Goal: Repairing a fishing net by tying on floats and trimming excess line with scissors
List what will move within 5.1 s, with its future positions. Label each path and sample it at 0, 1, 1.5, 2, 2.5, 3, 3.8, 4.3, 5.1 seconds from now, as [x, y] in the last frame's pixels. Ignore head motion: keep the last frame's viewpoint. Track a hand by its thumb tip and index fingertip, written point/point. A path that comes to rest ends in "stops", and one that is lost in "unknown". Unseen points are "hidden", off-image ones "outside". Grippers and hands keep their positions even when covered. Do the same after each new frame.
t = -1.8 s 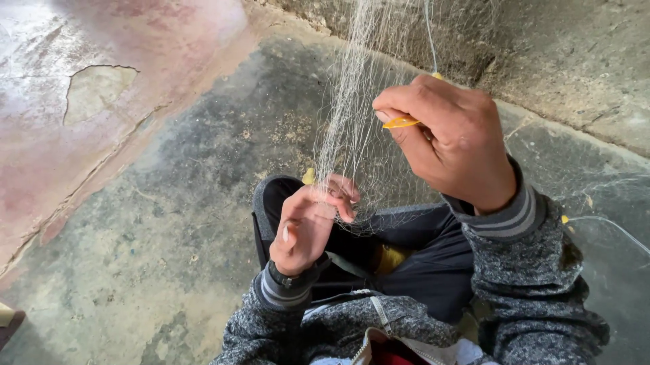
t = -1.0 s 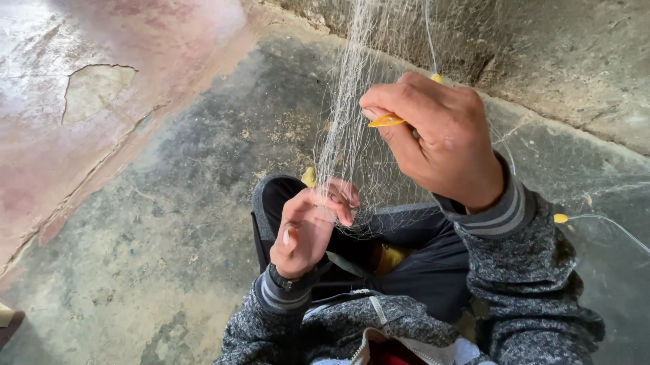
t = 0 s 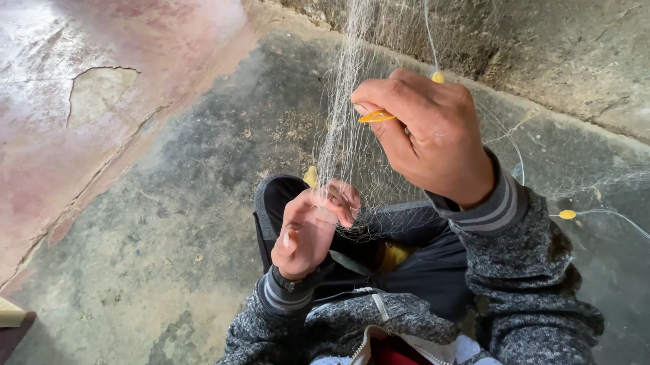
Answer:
orange netting needle: [380, 117] [376, 174] [295, 252] [396, 214] [406, 164] [362, 170] [354, 175] [353, 218] [365, 171]
white fishing net with yellow floats: [341, 112] [345, 111] [350, 106] [351, 103] [353, 98] [347, 100] [346, 98] [340, 97] [342, 103]
left hand: [295, 239]/[337, 213] [307, 200]/[335, 205] [325, 185]/[339, 197] [334, 187]/[345, 191] [335, 184]/[345, 190] [332, 186]/[343, 192] [325, 178]/[336, 178] [322, 175]/[330, 177] [325, 182]/[336, 188]
right hand: [373, 94]/[359, 99] [368, 149]/[359, 157] [306, 233]/[292, 217] [392, 218]/[377, 207] [391, 159]/[379, 153] [366, 167]/[357, 160] [356, 181]/[347, 157] [351, 229]/[353, 233] [377, 169]/[360, 164]

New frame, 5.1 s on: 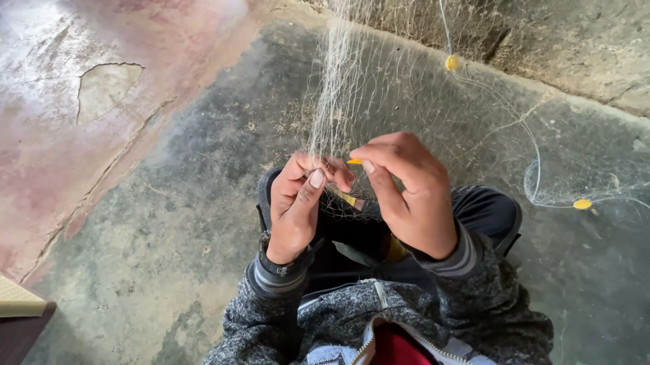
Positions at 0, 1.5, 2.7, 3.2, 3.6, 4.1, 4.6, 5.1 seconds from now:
orange netting needle: [359, 161] [336, 183] [388, 119] [379, 98] [372, 92] [372, 140] [417, 155] [410, 155]
white fishing net with yellow floats: [333, 91] [339, 90] [328, 94] [322, 92] [315, 91] [321, 95] [328, 88] [318, 81]
left hand: [319, 174]/[331, 180] [324, 177]/[336, 181] [312, 183]/[320, 181] [311, 179]/[312, 180] [307, 178]/[308, 183] [312, 185]/[310, 183] [303, 174]/[309, 172] [311, 146]/[295, 160]
right hand: [371, 159]/[353, 154] [354, 175]/[339, 175] [369, 120]/[364, 120] [372, 85]/[359, 89] [370, 68]/[357, 75] [346, 148]/[341, 132] [387, 153]/[387, 154] [385, 152]/[382, 156]

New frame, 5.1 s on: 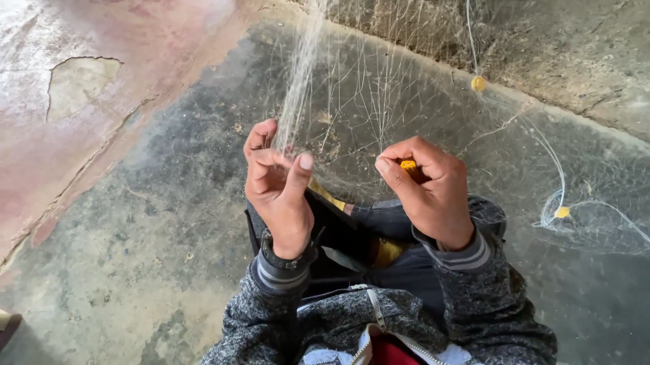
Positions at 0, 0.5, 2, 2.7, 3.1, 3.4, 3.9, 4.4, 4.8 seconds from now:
orange netting needle: [408, 165] [408, 166] [437, 185] [472, 211] [476, 200] [461, 207] [443, 193] [430, 184] [428, 184]
white fishing net with yellow floats: [317, 89] [319, 78] [364, 60] [430, 64] [387, 71] [368, 85] [360, 96] [343, 99] [341, 104]
left hand: [308, 155]/[292, 169] [305, 170]/[291, 155] [295, 156]/[328, 148] [355, 176]/[408, 160] [321, 207]/[375, 175] [277, 201]/[344, 189] [272, 215]/[340, 191] [269, 227]/[316, 195] [273, 219]/[314, 192]
right hand: [383, 162]/[380, 166] [382, 158]/[381, 160] [410, 182]/[409, 179] [456, 219]/[450, 216] [451, 193]/[446, 192] [436, 196]/[433, 197] [420, 185]/[418, 191] [406, 175]/[405, 179] [402, 172]/[402, 179]

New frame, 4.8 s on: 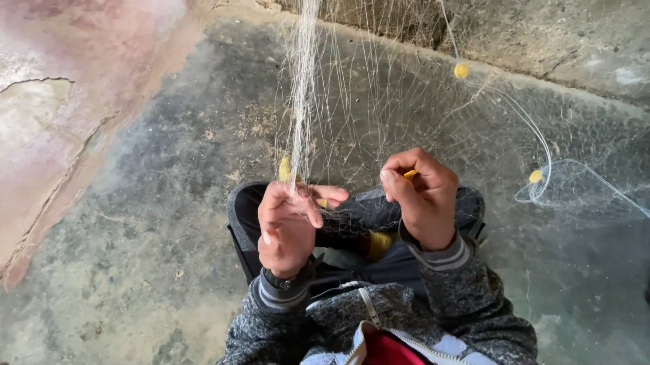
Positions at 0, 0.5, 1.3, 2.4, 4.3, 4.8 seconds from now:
orange netting needle: [410, 174] [425, 172] hidden [396, 329] stops
white fishing net with yellow floats: [313, 106] [300, 109] [302, 117] [300, 86] [274, 82] [277, 86]
left hand: [260, 234]/[299, 199] [255, 233]/[290, 199] [261, 246]/[289, 210] [257, 220]/[292, 184] [246, 218]/[274, 188] [248, 216]/[277, 186]
right hand: [383, 168]/[385, 174] [405, 173]/[405, 159] outside [477, 264]/[482, 249] [459, 294]/[454, 276] [531, 285]/[530, 251]

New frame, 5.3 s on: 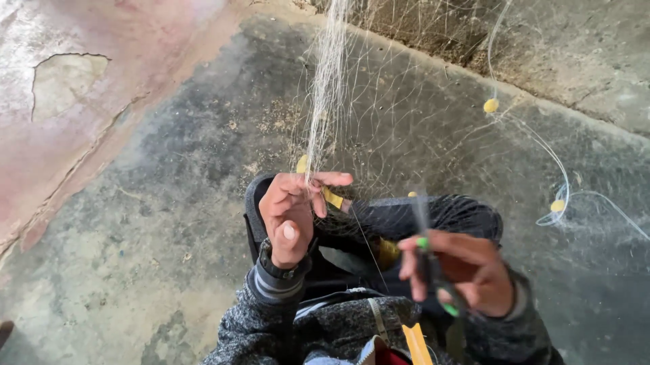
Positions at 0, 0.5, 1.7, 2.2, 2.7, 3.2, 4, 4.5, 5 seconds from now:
orange netting needle: [417, 345] [417, 345] [417, 345] [417, 345] [417, 345] [386, 348] [342, 128] [341, 127] [325, 135]
white fishing net with yellow floats: [330, 96] [334, 97] [334, 97] [322, 91] [305, 92] [308, 86] [308, 73] [310, 69] [314, 70]
black and green scissors: [428, 255] [379, 216] [393, 249] [528, 316] hidden hidden hidden hidden hidden
left hand: [291, 223]/[315, 194] [285, 218]/[315, 187] [288, 225]/[316, 194] [281, 219]/[300, 185] [268, 215]/[288, 185] [266, 219]/[287, 186] [273, 201]/[292, 166] [275, 202]/[292, 167] [267, 199]/[295, 170]
right hand: [455, 297]/[405, 246] [396, 254]/[369, 209] [410, 284]/[385, 242] [509, 318]/[513, 319] [489, 326]/[496, 314] outside/[401, 361] [361, 127]/[346, 126] [360, 125]/[344, 123] [344, 123]/[325, 118]

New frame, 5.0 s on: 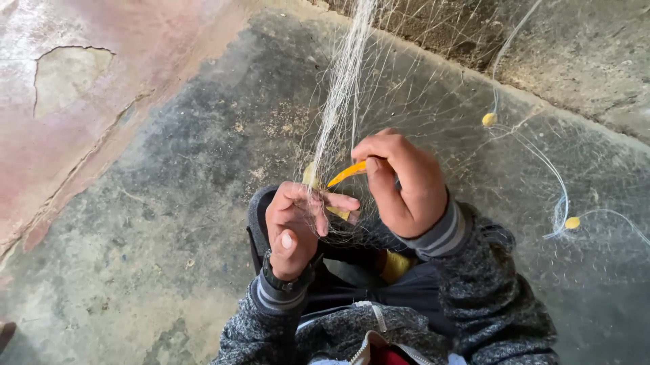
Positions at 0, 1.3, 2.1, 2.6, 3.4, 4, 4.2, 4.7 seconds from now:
orange netting needle: [350, 171] [396, 224] [361, 258] [407, 228] [391, 210] [386, 231] [443, 235] [448, 226]
white fishing net with yellow floats: [341, 99] [351, 112] [354, 114] [358, 118] [350, 118] [357, 117] [357, 121] [345, 126]
left hand: [286, 242]/[314, 205] [341, 228]/[328, 217] [339, 223]/[332, 210] [350, 215]/[339, 210] [341, 222]/[330, 209] [340, 229]/[334, 214] [332, 238]/[328, 220] [303, 244]/[313, 233]
right hand: [373, 162]/[351, 154] [397, 240]/[385, 211] [360, 263]/[360, 239] [413, 239]/[408, 223] [392, 206]/[381, 202] [394, 228]/[384, 219] [450, 248]/[445, 236] [464, 235]/[460, 226]

